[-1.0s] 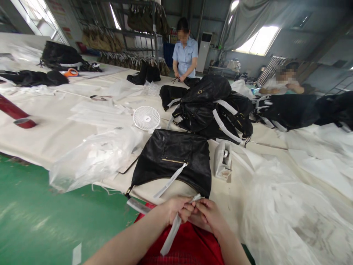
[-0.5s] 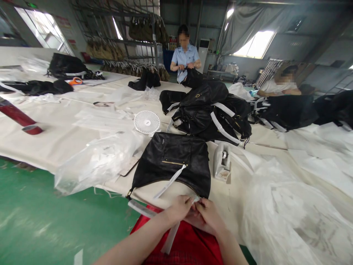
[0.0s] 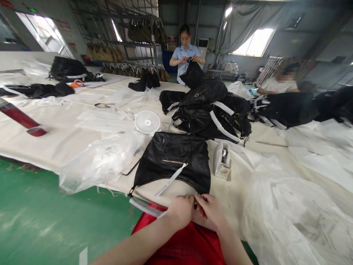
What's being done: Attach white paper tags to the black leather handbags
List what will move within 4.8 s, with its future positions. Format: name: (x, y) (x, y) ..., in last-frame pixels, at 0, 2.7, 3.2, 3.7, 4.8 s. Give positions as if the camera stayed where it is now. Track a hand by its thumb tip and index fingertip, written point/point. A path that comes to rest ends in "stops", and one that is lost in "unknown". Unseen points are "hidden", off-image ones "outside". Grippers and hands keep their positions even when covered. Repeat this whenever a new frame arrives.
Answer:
black leather handbag: (174, 162) (175, 169) (176, 167) (182, 156) (168, 161)
left hand: (191, 206)/(194, 203) (199, 209)/(201, 188) (149, 174)/(144, 173) (181, 163)/(174, 152) (174, 186)/(181, 184)

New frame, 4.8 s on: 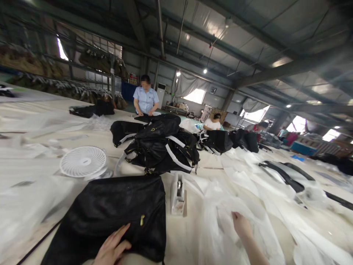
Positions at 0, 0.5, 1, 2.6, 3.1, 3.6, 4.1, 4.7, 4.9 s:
black leather handbag: (113, 215) (113, 215) (113, 215) (113, 215) (113, 215) (113, 215) (117, 226) stops
small white paper tag: hidden (181, 208) (120, 225) hidden hidden hidden (133, 238) (137, 244) (137, 243)
left hand: (117, 258)/(128, 248) (151, 228)/(153, 224) (121, 218)/(124, 221) unknown
right hand: (233, 212)/(233, 219) (181, 211)/(177, 215) (147, 225)/(146, 226) unknown

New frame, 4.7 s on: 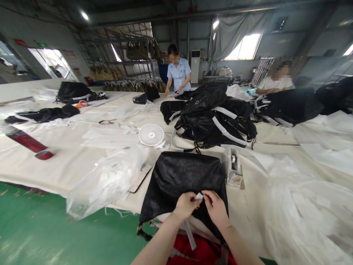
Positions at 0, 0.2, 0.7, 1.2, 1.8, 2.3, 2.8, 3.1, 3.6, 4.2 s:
right hand: (207, 196)/(202, 193) (206, 195)/(202, 192) (207, 193)/(206, 192) (207, 198)/(204, 195) (212, 199)/(209, 192) (207, 196)/(204, 201) stops

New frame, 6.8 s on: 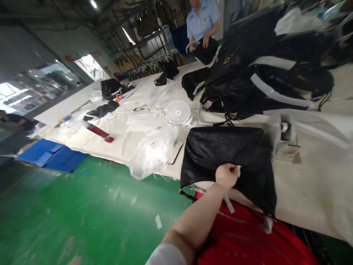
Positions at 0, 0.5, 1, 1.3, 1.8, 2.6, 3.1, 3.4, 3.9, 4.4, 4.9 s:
black leather handbag: (227, 160) (225, 159) (221, 156) (223, 157) (225, 158) (225, 158) (222, 155) stops

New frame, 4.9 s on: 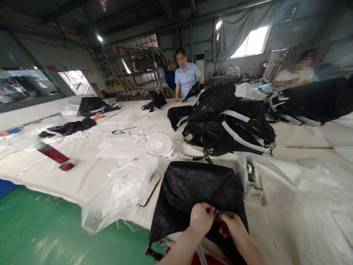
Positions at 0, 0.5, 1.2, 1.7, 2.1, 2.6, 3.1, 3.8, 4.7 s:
left hand: (212, 208)/(215, 215) (211, 209)/(215, 213) (210, 211)/(214, 215) (217, 211)/(216, 211) (215, 210)/(218, 220) (216, 213)/(216, 218) (215, 213)/(216, 218) (211, 216)/(216, 218) (215, 216)/(218, 217)
right hand: (219, 213)/(216, 216) (216, 210)/(217, 218) (213, 210)/(217, 221) (212, 203)/(215, 212) (214, 207)/(219, 220) (261, 183)/(260, 184) unknown

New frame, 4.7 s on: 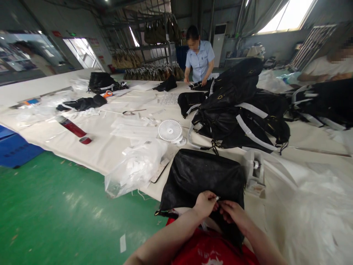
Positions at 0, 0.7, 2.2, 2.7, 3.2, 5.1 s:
left hand: (216, 199)/(219, 201) (214, 203)/(218, 203) (214, 197)/(217, 204) (214, 205)/(217, 198) (215, 199)/(219, 199) (176, 182)/(177, 177)

